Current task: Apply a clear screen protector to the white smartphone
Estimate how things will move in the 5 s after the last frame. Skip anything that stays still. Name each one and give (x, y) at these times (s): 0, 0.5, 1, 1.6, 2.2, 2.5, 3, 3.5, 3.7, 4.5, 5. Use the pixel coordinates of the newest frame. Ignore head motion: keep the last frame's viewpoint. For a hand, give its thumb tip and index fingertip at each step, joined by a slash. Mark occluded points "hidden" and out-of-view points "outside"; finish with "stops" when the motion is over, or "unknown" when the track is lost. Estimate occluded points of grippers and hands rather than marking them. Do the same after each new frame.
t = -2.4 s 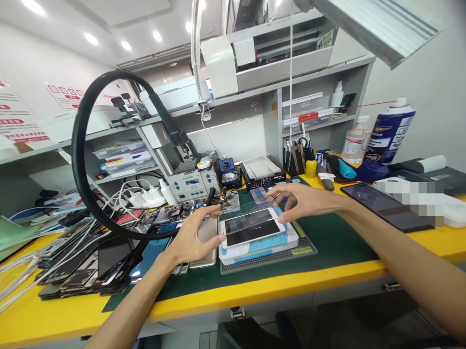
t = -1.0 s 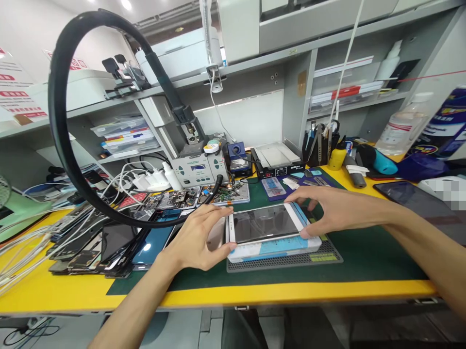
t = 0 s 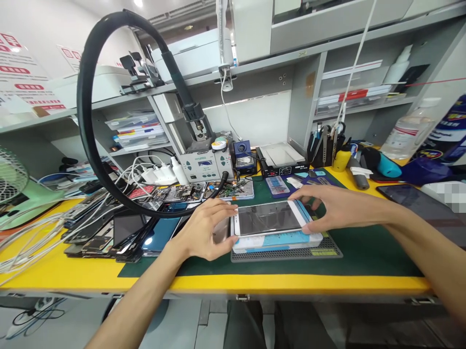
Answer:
left hand: (234, 237)/(242, 215) (235, 237)/(242, 218) (237, 235)/(241, 218) (236, 234)/(239, 217) (237, 234)/(240, 217) (237, 234)/(239, 217) (237, 234)/(239, 217) (236, 234)/(238, 215) (236, 234)/(238, 214) (233, 232)/(239, 218) (229, 229)/(239, 220)
right hand: (303, 230)/(288, 200) (303, 230)/(289, 199) (304, 232)/(290, 200) (307, 233)/(292, 200) (306, 234)/(290, 200) (306, 234)/(290, 200) (306, 234)/(289, 200) (308, 221)/(291, 201) (301, 214)/(289, 202) (297, 218)/(285, 203) (298, 223)/(286, 204)

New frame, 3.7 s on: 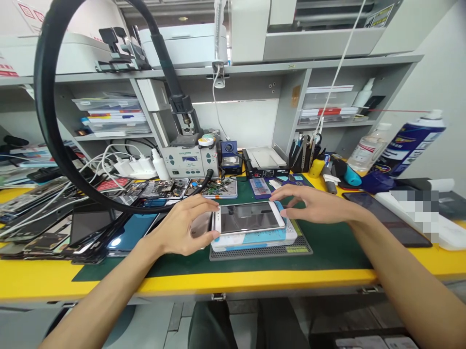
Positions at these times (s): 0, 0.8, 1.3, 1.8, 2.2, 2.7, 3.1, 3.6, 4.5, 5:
left hand: (216, 232)/(220, 212) (214, 230)/(220, 216) (210, 227)/(220, 218) (204, 219)/(217, 216) (204, 216)/(217, 213) (206, 217)/(218, 214) (213, 225)/(224, 214) (223, 236)/(228, 217) (222, 231)/(228, 215) (221, 231)/(228, 215)

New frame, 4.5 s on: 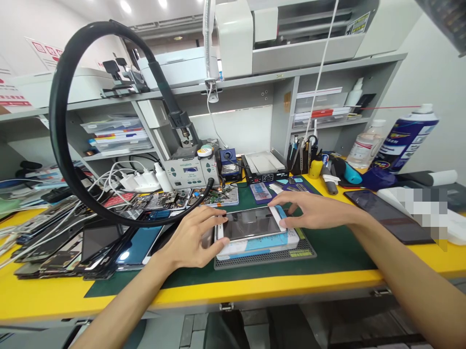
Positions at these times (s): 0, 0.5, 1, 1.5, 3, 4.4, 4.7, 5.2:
left hand: (225, 239)/(229, 223) (224, 239)/(230, 223) (217, 230)/(222, 212) (211, 228)/(221, 222) stops

